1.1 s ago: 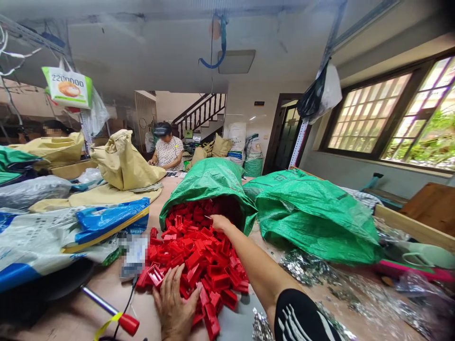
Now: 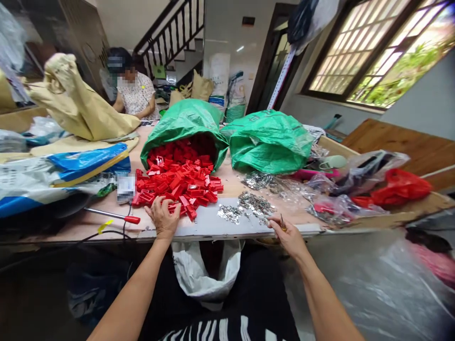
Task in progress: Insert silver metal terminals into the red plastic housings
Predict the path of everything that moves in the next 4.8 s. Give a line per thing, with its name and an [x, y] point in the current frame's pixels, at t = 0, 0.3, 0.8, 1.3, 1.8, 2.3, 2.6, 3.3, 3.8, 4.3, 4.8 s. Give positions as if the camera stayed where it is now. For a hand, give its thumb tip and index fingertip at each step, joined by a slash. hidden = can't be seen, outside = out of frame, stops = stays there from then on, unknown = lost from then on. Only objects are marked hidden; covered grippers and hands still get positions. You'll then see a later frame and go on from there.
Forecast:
red plastic housing: hidden [179, 213] [178, 221] [196, 230] [199, 232] [206, 240] [206, 241] [208, 246] [215, 257] [216, 265] [209, 252]
small yellow-handled metal tool: [282, 223] [267, 224] [250, 216] [257, 211] [261, 211] [246, 225] [230, 236] [239, 235] [231, 242] [235, 249] [236, 228]
silver metal terminal: hidden hidden hidden hidden [246, 210] [229, 226] [216, 236] [218, 238] hidden hidden hidden
left hand: [178, 203]/[173, 202] [183, 214]/[177, 211] [181, 218]/[178, 216] [197, 230]/[194, 222] [204, 236]/[199, 225] [213, 246]/[207, 236] [215, 249]/[211, 235] [216, 255]/[212, 239] [219, 264]/[219, 246] [221, 274]/[220, 258] [210, 258]/[208, 247]
right hand: [269, 220]/[265, 218] [260, 222]/[259, 222] [248, 215]/[248, 216] [254, 211]/[253, 205] [247, 210]/[246, 207] [230, 226]/[230, 225] [221, 237]/[216, 235] [223, 238]/[217, 237] [218, 250]/[223, 245] [226, 264]/[223, 251] [227, 231]/[225, 229]

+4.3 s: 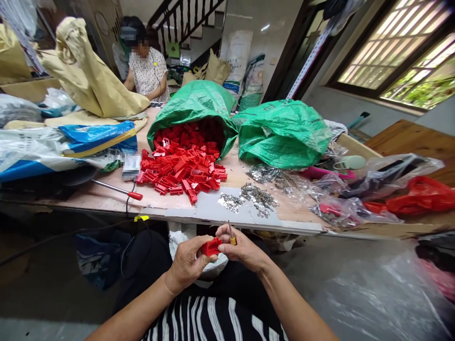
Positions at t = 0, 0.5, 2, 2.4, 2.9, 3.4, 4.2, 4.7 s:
red plastic housing: [212, 247] [206, 235] [199, 231] [200, 232] [199, 225] [199, 218] [200, 220] [199, 213]
small yellow-handled metal tool: [232, 236] [236, 217] hidden hidden [227, 193] [220, 210] [222, 214] [215, 214]
silver metal terminal: hidden hidden hidden hidden [222, 201] [208, 215] [210, 219] hidden
left hand: [216, 256]/[216, 242] [207, 240]/[206, 230] [203, 236]/[202, 228] [204, 236]/[202, 229] [205, 228]/[202, 221] [206, 221]/[201, 213] [208, 226]/[204, 216] [205, 219]/[203, 209]
right hand: [221, 247]/[220, 236] [226, 219]/[224, 216] [224, 198]/[222, 198] [219, 198]/[218, 197] [222, 195]/[222, 198] [208, 212]/[208, 213] [210, 214]/[212, 217] [216, 215]/[211, 213]

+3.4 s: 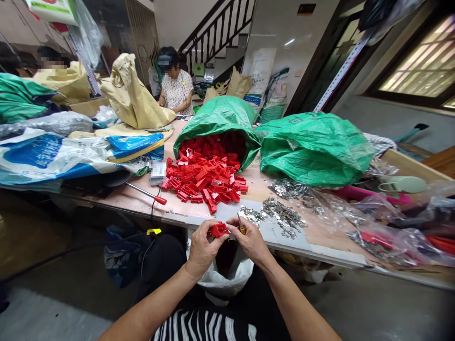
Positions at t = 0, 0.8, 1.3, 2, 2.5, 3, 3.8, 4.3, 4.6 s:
red plastic housing: [219, 230] [220, 233] [219, 226] [221, 224] [222, 225] [221, 232] [227, 242] [226, 244] [222, 242]
small yellow-handled metal tool: [241, 225] [243, 229] [235, 228] [232, 232] [229, 232] [239, 236] [239, 240] [236, 240] [233, 240]
left hand: [226, 235]/[221, 225] [228, 240]/[224, 229] [224, 233]/[223, 221] [226, 231]/[227, 218] [225, 231]/[227, 221] [227, 232]/[224, 225] [222, 234]/[227, 235] [219, 235]/[225, 236] [216, 233]/[222, 234]
right hand: [228, 226]/[227, 226] [231, 228]/[232, 231] [236, 230]/[230, 227] [234, 234]/[229, 231] [232, 232]/[227, 233] [242, 238]/[236, 233] [238, 244]/[229, 235] [236, 240]/[226, 236] [232, 246]/[224, 234]

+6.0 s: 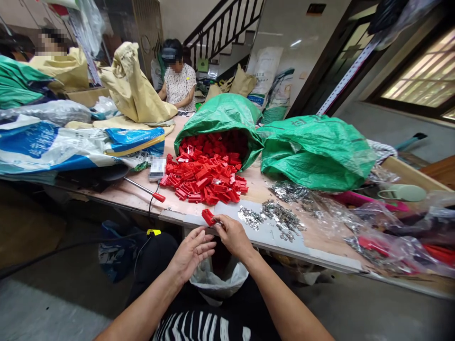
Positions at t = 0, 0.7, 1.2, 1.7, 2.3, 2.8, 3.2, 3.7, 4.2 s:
red plastic housing: [209, 217] [221, 248] [223, 249] [220, 241] [219, 243] [223, 249] [224, 257] [226, 256] [220, 244]
small yellow-handled metal tool: hidden hidden hidden [249, 241] [236, 242] [242, 243] [242, 252] [243, 256] hidden
left hand: [205, 233]/[206, 228] [226, 252]/[221, 241] [230, 256]/[224, 242] [227, 250]/[222, 233] [225, 250]/[223, 234] [228, 255]/[231, 241] [228, 265]/[231, 249] [229, 265]/[226, 248] [225, 250]/[221, 235]
right hand: [216, 225]/[210, 221] [278, 230]/[276, 227] [276, 226]/[274, 226] [242, 241]/[241, 242] [233, 243]/[227, 243] [230, 248]/[236, 246] [233, 258]/[237, 251] [238, 262]/[238, 257] [256, 230]/[254, 229]

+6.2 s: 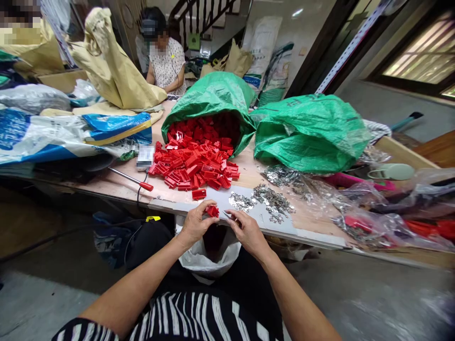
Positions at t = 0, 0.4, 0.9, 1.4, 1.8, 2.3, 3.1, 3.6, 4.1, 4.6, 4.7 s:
red plastic housing: [212, 210] [213, 210] [214, 210] [214, 210] [208, 213] [211, 222] [208, 226] [210, 236] hidden hidden hidden
red plastic housing: [199, 194] [199, 194] [199, 194] [199, 194] [199, 194] [199, 194] [199, 194] [199, 194] [198, 195] [206, 233] [213, 242]
left hand: [218, 219]/[217, 204] [220, 218]/[222, 201] [219, 217]/[221, 203] [217, 216]/[221, 205] [217, 217]/[213, 207] [207, 212]/[212, 216] [205, 217]/[209, 218] [209, 226]/[208, 224] [201, 224]/[205, 221] [204, 224]/[209, 226] [212, 232]/[214, 229]
right hand: [229, 220]/[224, 213] [226, 218]/[222, 216] [226, 218]/[222, 217] [223, 218]/[220, 217] [228, 224]/[224, 219] [221, 228]/[214, 216] [217, 228]/[210, 222] [212, 209]/[208, 204] [205, 195]/[201, 189] [210, 224]/[201, 221] [216, 227]/[209, 223]

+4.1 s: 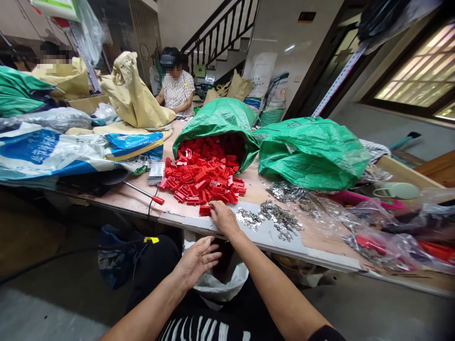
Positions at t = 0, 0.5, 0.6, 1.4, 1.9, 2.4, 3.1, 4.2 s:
red plastic housing: [206, 210] [215, 250] [222, 259] [229, 258] [227, 256] [226, 243] [227, 246] [231, 262]
small yellow-handled metal tool: hidden hidden hidden hidden [292, 247] [255, 245] [243, 246] [246, 255]
silver metal terminal: hidden hidden hidden hidden [282, 244] [240, 244] [236, 244] hidden
left hand: [210, 240]/[213, 237] [213, 240]/[218, 243] [221, 249]/[223, 246] [231, 259]/[224, 250] [229, 256]/[225, 246] [232, 251]/[229, 236] [234, 254]/[232, 237] [234, 267]/[239, 254]
right hand: [212, 210]/[208, 204] [219, 241]/[210, 236] [225, 244]/[218, 239] [284, 240]/[283, 240] [284, 247]/[282, 248] [246, 246]/[243, 246] [239, 248]/[235, 248] [237, 259]/[240, 254]

